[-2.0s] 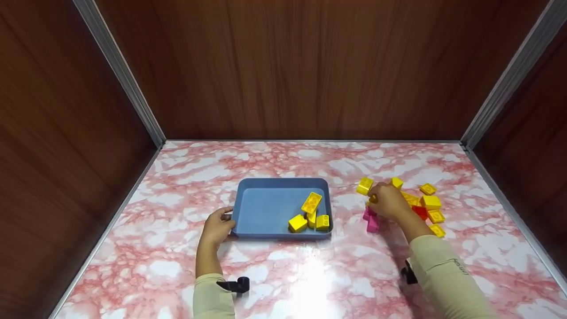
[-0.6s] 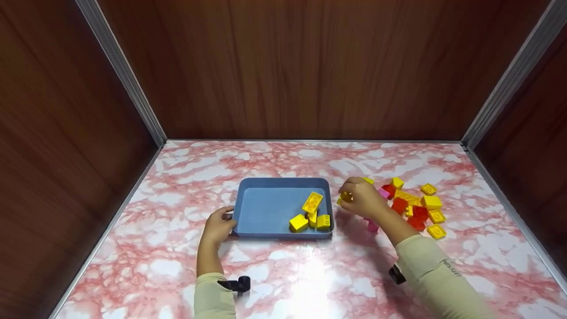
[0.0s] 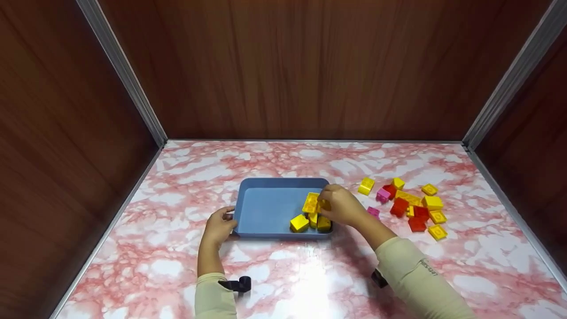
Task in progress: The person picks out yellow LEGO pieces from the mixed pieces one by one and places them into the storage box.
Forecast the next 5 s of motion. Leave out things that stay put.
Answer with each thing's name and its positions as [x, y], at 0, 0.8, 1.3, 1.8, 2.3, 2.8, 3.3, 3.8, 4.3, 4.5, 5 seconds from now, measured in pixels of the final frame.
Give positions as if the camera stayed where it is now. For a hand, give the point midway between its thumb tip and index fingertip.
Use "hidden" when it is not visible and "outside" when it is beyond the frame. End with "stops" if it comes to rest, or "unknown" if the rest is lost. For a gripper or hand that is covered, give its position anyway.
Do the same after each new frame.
curved yellow LEGO brick: [366, 186] [366, 186] [366, 186] [366, 186] [366, 186] [357, 194] [357, 196] [355, 204] stops
right hand: [324, 203] [324, 203] [331, 200] [346, 194] [359, 183] [359, 191] [359, 195] stops

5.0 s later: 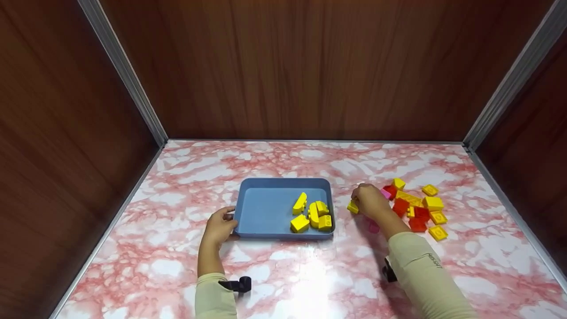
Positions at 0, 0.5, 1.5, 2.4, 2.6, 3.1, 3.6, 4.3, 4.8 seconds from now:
curved yellow LEGO brick: [353, 206] [353, 206] [322, 204] [301, 215] stops
right hand: [359, 198] [359, 197] [327, 195] [302, 206] [303, 206] [319, 201] [348, 202] [388, 211] [411, 216]

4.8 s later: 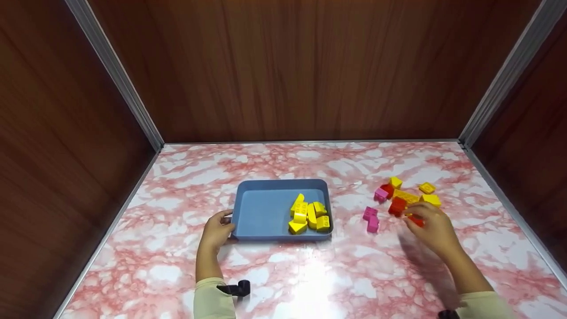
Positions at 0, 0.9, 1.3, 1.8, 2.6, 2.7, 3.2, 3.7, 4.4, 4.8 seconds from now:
flat square yellow LEGO piece: [435, 230] [435, 230] [436, 229] [435, 229] [417, 217] [412, 216] [376, 211] [343, 210] [319, 205] [317, 206]
right hand: [408, 214] [433, 225] [431, 229] [431, 229] [416, 217] [410, 216] [376, 210] [344, 211] [321, 205] [321, 203]

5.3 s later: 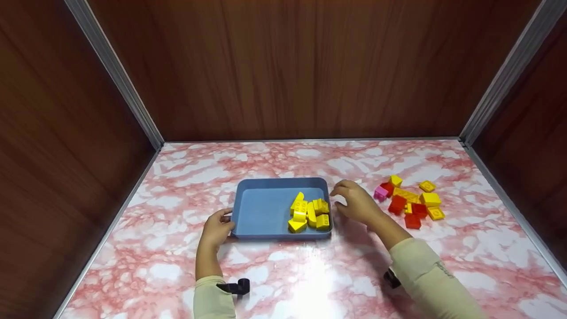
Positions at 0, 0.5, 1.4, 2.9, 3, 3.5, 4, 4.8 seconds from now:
chunky yellow LEGO brick: [431, 199] [431, 199] hidden [432, 194] [432, 193] [424, 187] [401, 193] [377, 195]
right hand: [337, 197] [373, 194] [417, 200] [432, 190] [433, 189] [427, 180] [406, 187] [379, 190]

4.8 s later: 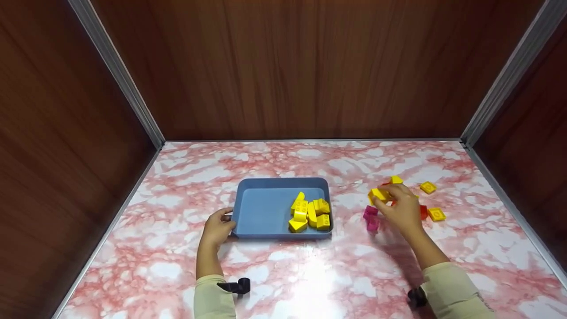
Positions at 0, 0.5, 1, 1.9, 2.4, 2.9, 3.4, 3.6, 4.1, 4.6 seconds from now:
chunky yellow LEGO brick: [378, 196] [347, 204] [324, 217] [314, 225] stops
right hand: [380, 190] [348, 200] [325, 214] [321, 221] [335, 216] [360, 212] [383, 208] [389, 207] [403, 201] [415, 194]

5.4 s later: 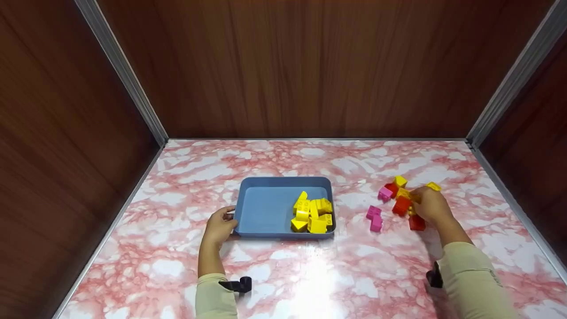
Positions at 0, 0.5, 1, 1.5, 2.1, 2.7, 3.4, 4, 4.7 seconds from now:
long yellow LEGO plate: [407, 194] [411, 192] [405, 192] [393, 196] [362, 198] [322, 213] stops
right hand: [415, 197] [417, 192] [414, 192] [401, 197] [369, 199] [331, 211] [329, 211] [345, 209] [382, 209]

